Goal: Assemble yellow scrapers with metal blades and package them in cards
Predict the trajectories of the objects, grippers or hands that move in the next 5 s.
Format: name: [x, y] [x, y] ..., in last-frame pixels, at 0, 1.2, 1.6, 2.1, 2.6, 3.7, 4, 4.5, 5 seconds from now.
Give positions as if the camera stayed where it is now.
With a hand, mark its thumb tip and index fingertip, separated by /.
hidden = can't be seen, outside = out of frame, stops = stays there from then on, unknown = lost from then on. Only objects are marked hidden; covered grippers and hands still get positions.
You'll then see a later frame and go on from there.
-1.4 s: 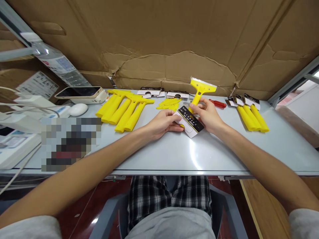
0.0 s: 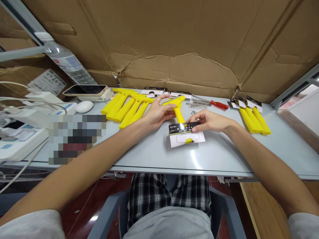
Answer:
yellow scraper with fitted blade: [179, 117] [183, 121] [188, 131] [187, 124] [184, 121] [180, 139] [179, 134] [180, 132] [180, 132]
black and white packaging card: [186, 133] [184, 124] [183, 121] [183, 113] [175, 102] [180, 119] [182, 115] stops
left hand: [177, 105]/[171, 97] [177, 106]/[171, 98] [183, 107]/[180, 105] [184, 112]/[179, 99] [173, 101]/[165, 94] [175, 126]/[182, 122] [174, 125]/[182, 119] [170, 140]/[170, 127] [172, 139]/[167, 125]
right hand: [191, 132]/[187, 129] [185, 115]/[191, 117] [186, 111]/[188, 113] [185, 111]/[191, 104] [180, 125]/[188, 101] [187, 131]/[176, 128] [186, 131]/[176, 124] [193, 141]/[194, 127] [194, 141]/[200, 124]

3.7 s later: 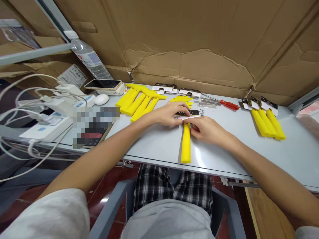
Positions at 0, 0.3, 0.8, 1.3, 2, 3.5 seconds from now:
yellow scraper with fitted blade: [186, 136] [186, 132] stops
left hand: [182, 122]/[189, 119] [181, 121]/[189, 117] [177, 136]/[177, 123] [178, 136]/[174, 121] unknown
right hand: [194, 129]/[183, 125] [193, 128]/[183, 121] [199, 139]/[201, 125] [200, 139]/[207, 123] [200, 139]/[208, 125] [188, 120]/[199, 123]

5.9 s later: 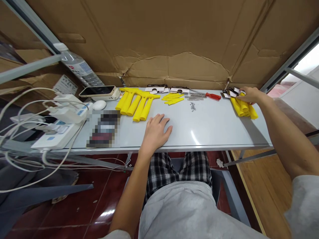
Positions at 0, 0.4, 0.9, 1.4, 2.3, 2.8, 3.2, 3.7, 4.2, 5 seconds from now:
yellow scraper handle: [141, 106] [141, 106] [141, 106] [139, 107] [170, 112] [171, 113] [172, 117] [175, 119] [178, 119] [178, 121]
left hand: [170, 126]/[169, 120] [170, 126]/[169, 120] [168, 123]/[168, 118] [150, 102]/[146, 99] [182, 105]/[180, 106] [177, 102]/[173, 95] [179, 105]/[173, 94] [182, 107]/[176, 98] [186, 105]/[177, 98] [186, 107]/[179, 97]

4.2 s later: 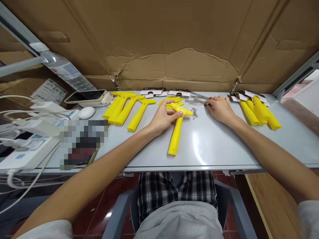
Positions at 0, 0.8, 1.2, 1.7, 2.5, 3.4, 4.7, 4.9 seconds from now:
yellow scraper handle: [177, 129] [177, 132] [177, 132] [180, 138] [182, 140] stops
metal scraper blade: [200, 101] [198, 101] [192, 106] [188, 113] [187, 115] stops
left hand: [186, 113]/[176, 104] [186, 115]/[178, 102] [187, 116]/[181, 106] [191, 120]/[182, 111] [193, 122]/[183, 112] [193, 123]/[183, 113] [194, 123]/[184, 108] [192, 117]/[184, 109]
right hand: [209, 106]/[205, 105] [208, 103]/[205, 99] [203, 108]/[198, 105] [197, 113]/[193, 110] [193, 121]/[192, 117] [194, 122]/[194, 119] [190, 118]/[191, 112] [191, 118]/[192, 111]

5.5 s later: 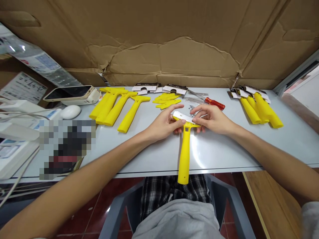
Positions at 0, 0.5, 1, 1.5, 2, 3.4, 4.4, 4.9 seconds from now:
yellow scraper handle: [185, 149] [184, 149] [185, 147] [180, 146] [182, 142] [183, 144] [186, 142] [188, 143]
left hand: [190, 122]/[186, 107] [189, 122]/[186, 106] [189, 119]/[185, 105] [182, 115]/[182, 101] [182, 113]/[179, 99] [183, 108]/[179, 103] [178, 109]/[177, 101] [182, 110]/[176, 103]
right hand: [189, 121]/[190, 114] [190, 121]/[188, 118] [190, 119]/[191, 116] [189, 118]/[191, 114] [189, 113]/[191, 110] [190, 116]/[194, 113] [192, 115]/[196, 111] [192, 117]/[197, 107]

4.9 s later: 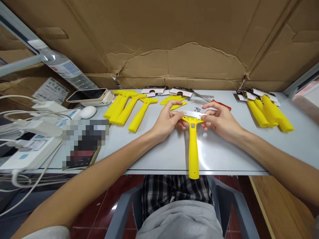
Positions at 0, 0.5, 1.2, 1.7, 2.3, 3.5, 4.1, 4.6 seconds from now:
small yellow clamp plate: hidden hidden hidden hidden [175, 105] [192, 119] [191, 116] [188, 118]
left hand: [188, 112]/[183, 105] [186, 116]/[183, 105] [186, 116]/[185, 106] [187, 116]/[185, 106] [173, 112]/[174, 108] [180, 116]/[184, 117] [172, 121]/[174, 111] [184, 110]/[182, 111]

